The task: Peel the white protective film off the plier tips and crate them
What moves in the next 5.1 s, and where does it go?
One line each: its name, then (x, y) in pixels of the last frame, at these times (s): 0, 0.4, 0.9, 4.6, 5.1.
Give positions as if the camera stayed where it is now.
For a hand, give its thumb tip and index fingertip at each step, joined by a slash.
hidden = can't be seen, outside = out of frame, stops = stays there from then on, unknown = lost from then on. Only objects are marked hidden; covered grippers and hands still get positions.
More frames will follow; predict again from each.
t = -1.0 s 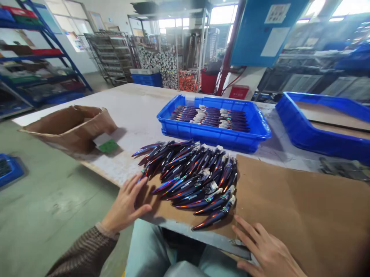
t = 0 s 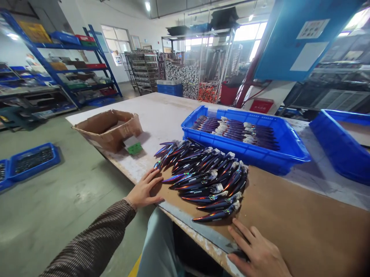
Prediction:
left hand: (163, 198)/(164, 178) (154, 187)/(158, 172) (149, 180)/(152, 166) unknown
right hand: (231, 252)/(230, 229) (216, 241)/(216, 219) (215, 241)/(213, 221) unknown

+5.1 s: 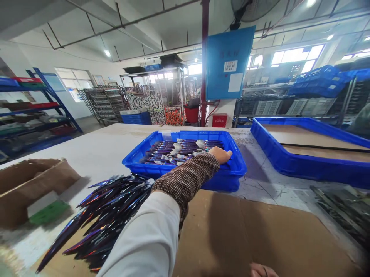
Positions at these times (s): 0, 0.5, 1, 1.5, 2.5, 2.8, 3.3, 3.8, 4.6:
small metal craft knife: hidden hidden (307, 276) (263, 276) outside outside hidden hidden hidden
iridescent lure with white-wrapped tip: hidden hidden (223, 257) outside outside stops
left hand: (228, 161)/(227, 156) (251, 161)/(240, 157) outside outside outside outside outside unknown

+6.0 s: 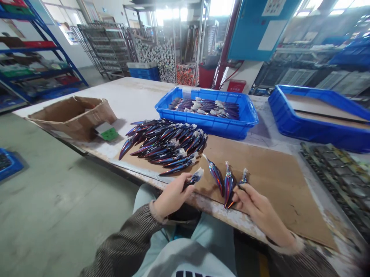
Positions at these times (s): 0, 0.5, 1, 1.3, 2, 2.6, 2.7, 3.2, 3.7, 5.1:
small metal craft knife: (243, 189) (241, 187) (239, 184) (224, 204) (216, 211) (214, 218) (212, 218) (211, 220) (212, 227) (207, 225)
iridescent lure with white-wrapped tip: (192, 181) (204, 151) (200, 161) stops
iridescent lure with white-wrapped tip: (216, 175) (215, 170) (227, 173) (202, 189) (198, 193) (200, 195) (200, 196) (200, 201) (201, 211) (193, 208)
left hand: (190, 185)/(191, 176) (206, 157)/(203, 152) (214, 162)/(213, 164) (208, 178)/(207, 180) (201, 194)/(202, 198) (202, 197)/(205, 194) (202, 198)/(204, 194) (202, 205)/(203, 198) (200, 220)/(202, 207) (196, 215)/(198, 205)
right hand: (240, 191)/(237, 196) (218, 176)/(218, 174) (228, 180)/(232, 180) (216, 201)/(215, 198) (215, 209)/(208, 214) (212, 215)/(204, 221) (211, 215)/(202, 221) (211, 218)/(201, 225) (214, 229)/(204, 234) (207, 225)/(198, 233)

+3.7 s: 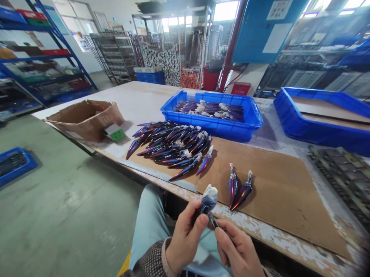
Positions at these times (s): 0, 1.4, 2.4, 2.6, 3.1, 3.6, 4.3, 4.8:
small metal craft knife: (216, 226) (211, 223) (219, 219) (223, 218) (283, 205) (272, 225) (266, 230) (228, 214)
iridescent lure with white-wrapped tip: (205, 209) (197, 206) (200, 216) (200, 219) (183, 189) (203, 146) hidden hidden
iridescent lure with white-wrapped tip: (232, 186) (232, 186) (232, 186) (232, 186) (232, 186) (232, 186) (220, 180) (215, 196)
left hand: (204, 218)/(206, 206) (201, 213)/(202, 204) (201, 228)/(205, 213) (199, 232)/(204, 217) (188, 198)/(191, 190) (213, 152)/(211, 147) (224, 179)/(224, 178) (217, 199)/(222, 195)
right hand: (218, 227)/(208, 232) (211, 223)/(202, 231) (217, 218)/(207, 224) (220, 218)/(212, 221) (270, 203)/(256, 204) (267, 209)/(254, 208) (260, 209)/(247, 210) (227, 212)/(218, 216)

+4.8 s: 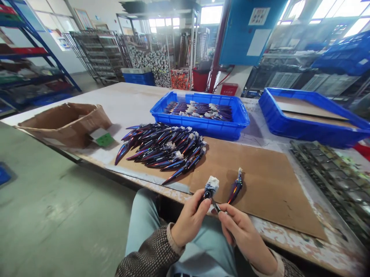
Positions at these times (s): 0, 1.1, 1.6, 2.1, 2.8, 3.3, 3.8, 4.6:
small metal craft knife: (221, 213) (231, 217) (249, 206) (262, 218) (272, 227) (231, 215) (226, 221) (235, 214)
iridescent lure with white-wrapped tip: (207, 196) (209, 218) (190, 209) (189, 145) hidden hidden hidden hidden
iridescent lure with white-wrapped tip: (236, 188) (236, 188) (236, 188) (236, 188) (236, 178) (218, 193) (214, 199) (213, 214)
left hand: (210, 199)/(214, 195) (212, 234)/(215, 215) (188, 216)/(196, 205) (193, 148)/(193, 144) (235, 184)/(234, 180) (218, 197)/(223, 200) (215, 207)/(218, 197) (212, 226)/(212, 207)
right hand: (219, 211)/(212, 216) (228, 219)/(216, 222) (254, 212)/(243, 210) (258, 207)/(247, 206) (267, 210)/(256, 209) (230, 212)/(221, 216) (225, 218)/(217, 223) (234, 215)/(224, 216)

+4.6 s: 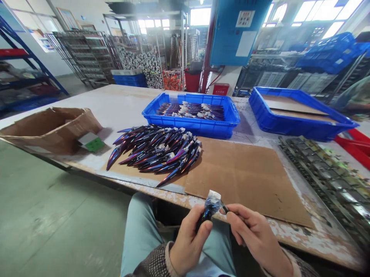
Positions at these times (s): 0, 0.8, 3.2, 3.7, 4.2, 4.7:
small metal craft knife: (228, 212) (246, 187) hidden hidden (252, 162) (284, 164)
iridescent lure with white-wrapped tip: (207, 213) (174, 147) hidden hidden hidden hidden
bunch of iridescent lures: hidden hidden hidden (203, 115) (216, 99) (249, 152)
left hand: (207, 226)/(207, 206) (179, 152)/(179, 149) unknown
right hand: (227, 212)/(218, 215) (241, 179)/(233, 181) unknown

